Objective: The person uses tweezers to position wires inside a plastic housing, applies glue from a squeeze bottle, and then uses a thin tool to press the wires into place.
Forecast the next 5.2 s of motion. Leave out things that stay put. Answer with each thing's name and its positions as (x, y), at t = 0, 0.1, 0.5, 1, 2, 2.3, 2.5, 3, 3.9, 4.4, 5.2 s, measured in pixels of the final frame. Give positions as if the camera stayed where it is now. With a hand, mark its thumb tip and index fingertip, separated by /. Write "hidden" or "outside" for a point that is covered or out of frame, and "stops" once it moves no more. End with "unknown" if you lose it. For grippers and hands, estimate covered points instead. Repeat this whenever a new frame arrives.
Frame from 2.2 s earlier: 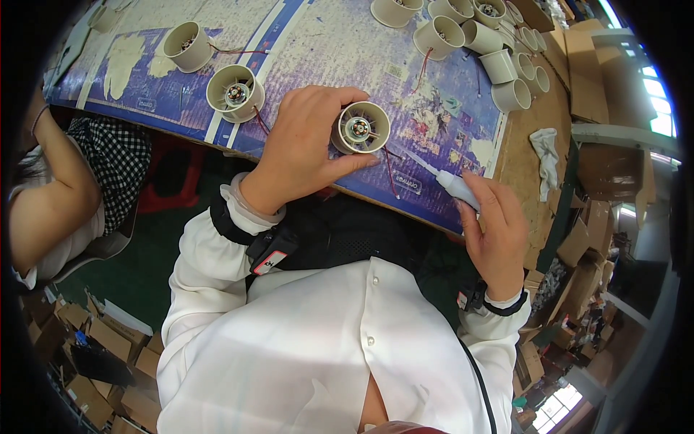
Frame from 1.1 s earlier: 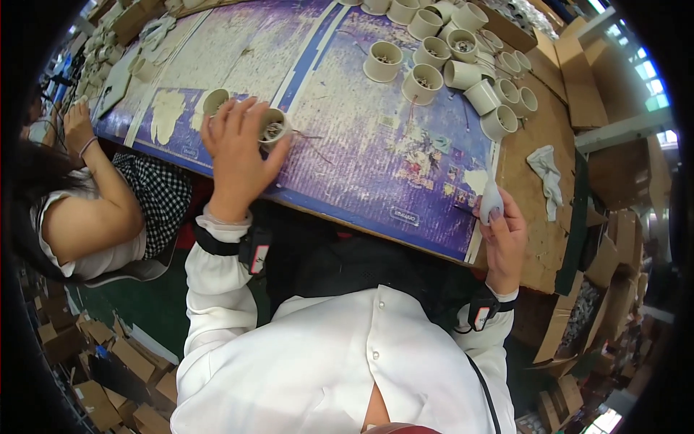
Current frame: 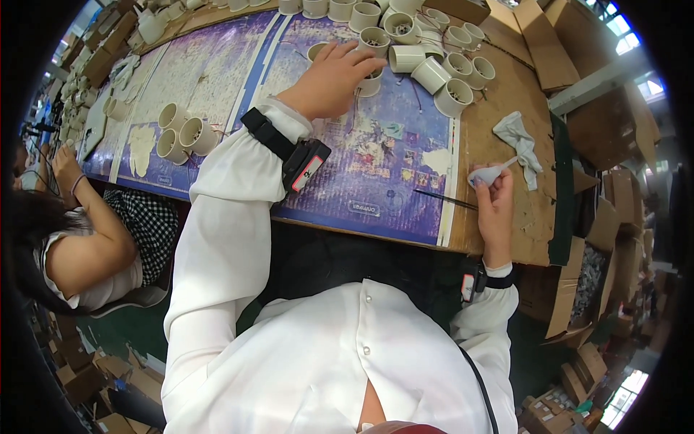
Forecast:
beige cylindrical housing with wires: (369, 81) (367, 91) (327, 161) (324, 181) (327, 183) (325, 184) (326, 183) (325, 184) (330, 181) (334, 181) (336, 182)
black tweezers: (446, 199) (446, 199) (446, 199) (446, 199) (446, 199) (446, 199) (446, 199) (446, 199) (446, 199) (434, 176) (374, 152)
left hand: (351, 83)/(381, 59) (352, 93)/(380, 69) (336, 179)/(329, 140) (337, 201)/(325, 162) (337, 202)/(328, 164) (335, 203)/(331, 161) (335, 198)/(333, 159) (337, 189)/(331, 158) (340, 187)/(333, 159) (343, 188)/(336, 160) (346, 189)/(339, 159)
right hand: (477, 182)/(485, 164) (475, 182)/(484, 165) (481, 195)/(499, 178) (360, 197)/(351, 182) (352, 194)/(351, 188) (354, 194)/(353, 188) (356, 197)/(353, 192) (361, 206)/(356, 201) (384, 209)/(377, 200) (435, 186)/(428, 174) (352, 173)/(354, 162)

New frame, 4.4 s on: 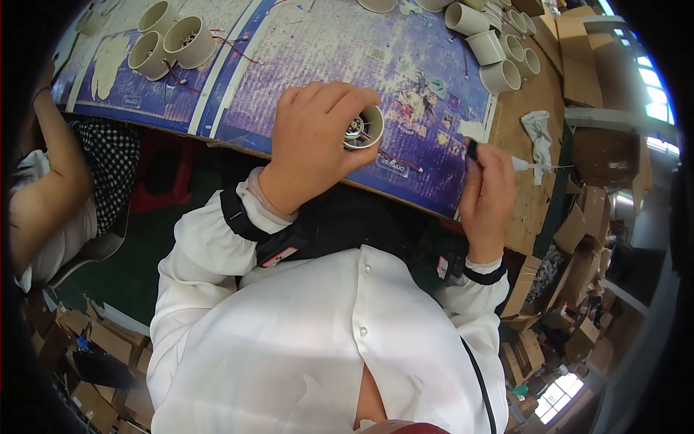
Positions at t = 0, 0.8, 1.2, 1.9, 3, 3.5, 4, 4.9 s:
black tweezers: (473, 150) (429, 108) (425, 104) (415, 109) (425, 114) (421, 115) (423, 120) (423, 121)
right hand: (467, 159)/(466, 145) (387, 122)/(395, 110) (382, 121)/(390, 107) (376, 125)/(380, 116) (380, 125)/(387, 115) (378, 127)/(384, 120) (379, 126)/(385, 122) unknown

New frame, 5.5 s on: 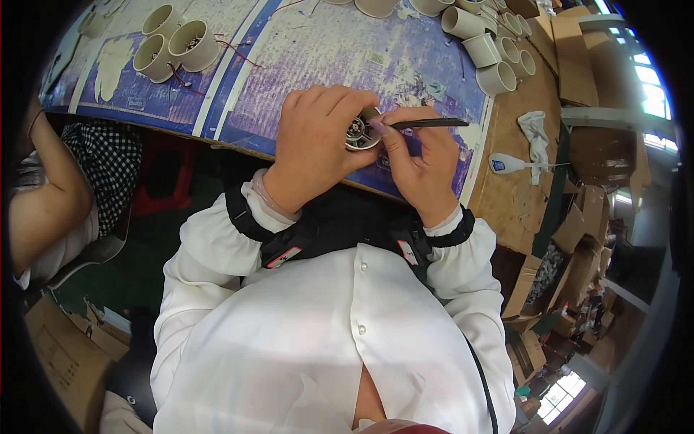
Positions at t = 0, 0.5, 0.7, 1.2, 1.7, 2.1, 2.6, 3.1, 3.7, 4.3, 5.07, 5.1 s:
beige cylindrical housing with wires: (363, 129) (363, 128) (362, 129) (362, 129) (360, 128) (362, 128) (363, 125) (310, 98) (300, 96) stops
white glue squeeze bottle: (506, 164) (506, 164) (506, 164) (506, 164) (506, 164) (506, 164) (506, 164) (506, 164) (487, 155) (428, 166) (411, 163) (410, 162)
black tweezers: (422, 124) (420, 121) (420, 121) (421, 122) (413, 124) (420, 122) (418, 122) (478, 184) (492, 193) stops
left hand: (368, 144)/(374, 105) (370, 142)/(374, 104) (373, 140)/(375, 105) (374, 140)/(374, 105) (370, 141)/(374, 104) (370, 138)/(374, 104) (372, 139)/(376, 103) (328, 109)/(319, 72) (323, 106)/(309, 71) (325, 115)/(310, 71) stops
right hand: (380, 126)/(383, 119) (380, 128)/(382, 121) (380, 129)/(382, 121) (378, 127)/(383, 123) (378, 128)/(378, 123) (383, 129)/(385, 124) (390, 129)/(392, 120) (483, 193)/(492, 185) (465, 157)/(477, 141) (423, 171)/(430, 154) (409, 170)/(416, 153) (409, 170)/(416, 153)

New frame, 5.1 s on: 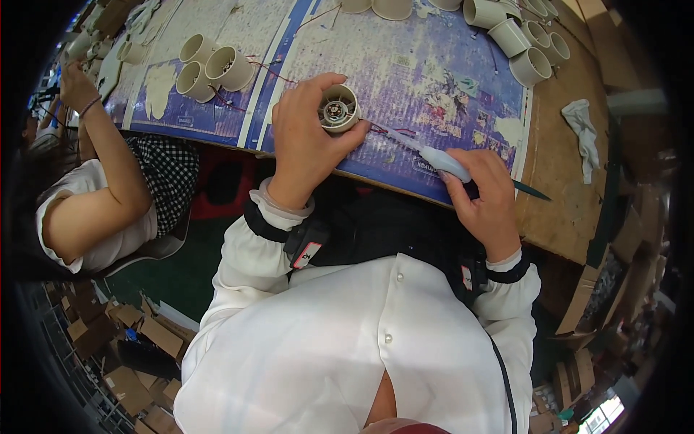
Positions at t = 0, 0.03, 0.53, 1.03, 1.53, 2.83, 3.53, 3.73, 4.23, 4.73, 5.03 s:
beige cylindrical housing with wires: (337, 110) (336, 109) (340, 110) (341, 109) (342, 109) (343, 110) (324, 108) (265, 87) (254, 86) (244, 86) (244, 86)
beige cylindrical housing with wires: (356, 4) (356, 4) (356, 4) (356, 4) (356, 4) (356, 4) (356, 4) (356, 4) (356, 4) (373, 86) (381, 121)
white glue squeeze bottle: (445, 164) (444, 163) (448, 157) (460, 159) (461, 158) (459, 156) (492, 150) (499, 154) stops
left hand: (359, 122)/(340, 79) (359, 122)/(340, 79) (362, 124)/(347, 82) (365, 124)/(348, 81) (366, 124)/(350, 81) (370, 128)/(350, 81) (350, 118)/(328, 75) (292, 99)/(276, 66) (332, 14)/outside (382, 100)/(371, 75) (386, 152)/(395, 85)
right hand: (449, 172)/(453, 154) (448, 172)/(452, 154) (457, 168)/(460, 148) (465, 169)/(470, 147) (464, 171)/(471, 148) (464, 167)/(471, 145) (488, 162)/(491, 145) (496, 161)/(497, 142) (490, 168)/(492, 148) stops

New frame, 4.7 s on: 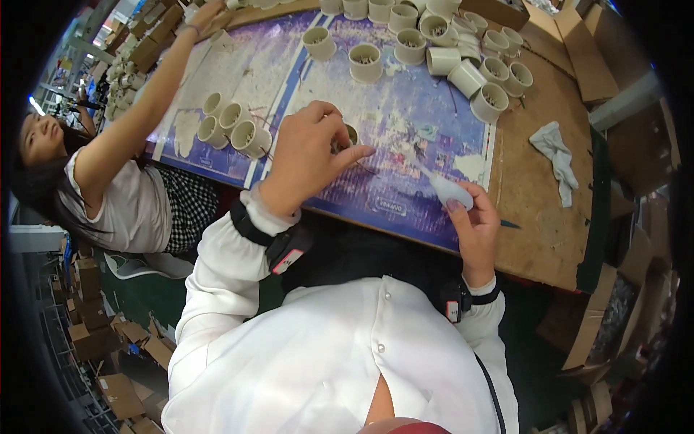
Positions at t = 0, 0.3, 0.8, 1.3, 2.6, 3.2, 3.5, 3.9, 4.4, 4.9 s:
beige cylindrical housing with wires: (344, 139) (347, 167) (331, 156) (329, 156) hidden (342, 168) (341, 168) (340, 167) (338, 164) (267, 127)
white glue squeeze bottle: (450, 192) (453, 188) (440, 195) (441, 197) (447, 206) (444, 207) (444, 207) (452, 208) (483, 197) (468, 191)
left hand: (352, 150)/(343, 130) (354, 193)/(358, 137) (346, 180)/(336, 125) (347, 180)/(333, 124) unknown
right hand: (448, 202)/(450, 184) (450, 198)/(452, 180) (439, 206)/(443, 188) (440, 209)/(443, 192) (452, 214)/(453, 197) (448, 214)/(449, 197) (447, 215)/(449, 198) (454, 215)/(457, 199) (477, 203)/(479, 188) (466, 196)/(466, 180)

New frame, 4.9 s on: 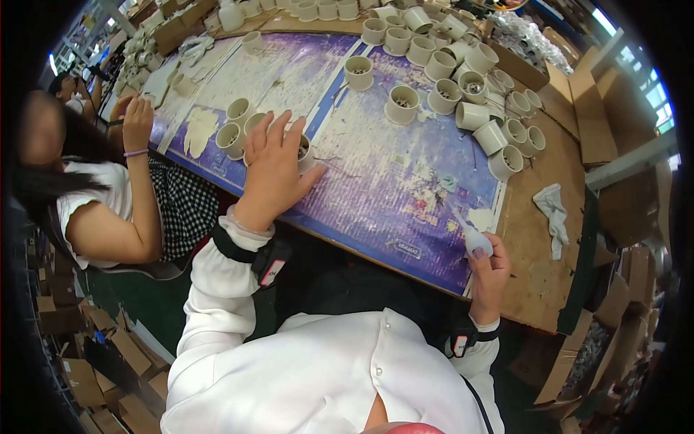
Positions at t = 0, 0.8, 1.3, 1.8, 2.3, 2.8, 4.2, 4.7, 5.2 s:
beige cylindrical housing with wires: (359, 73) (365, 143) (369, 194) (367, 192) (368, 195) hidden (378, 207) stops
white glue squeeze bottle: (477, 242) (473, 246) (476, 246) (461, 249) (458, 248) (459, 249) (464, 256) (463, 255) (469, 260)
left hand: (316, 160)/(302, 119) (372, 165)/(366, 146) (378, 221)/(373, 169) stops
right hand: (475, 247)/(475, 232) (471, 253)/(472, 235) (472, 255)/(475, 239) (458, 258)/(463, 241) (455, 259)/(460, 241) (455, 260)/(460, 242) (467, 263)/(470, 248) (466, 262)/(470, 248) (469, 267)/(475, 253)

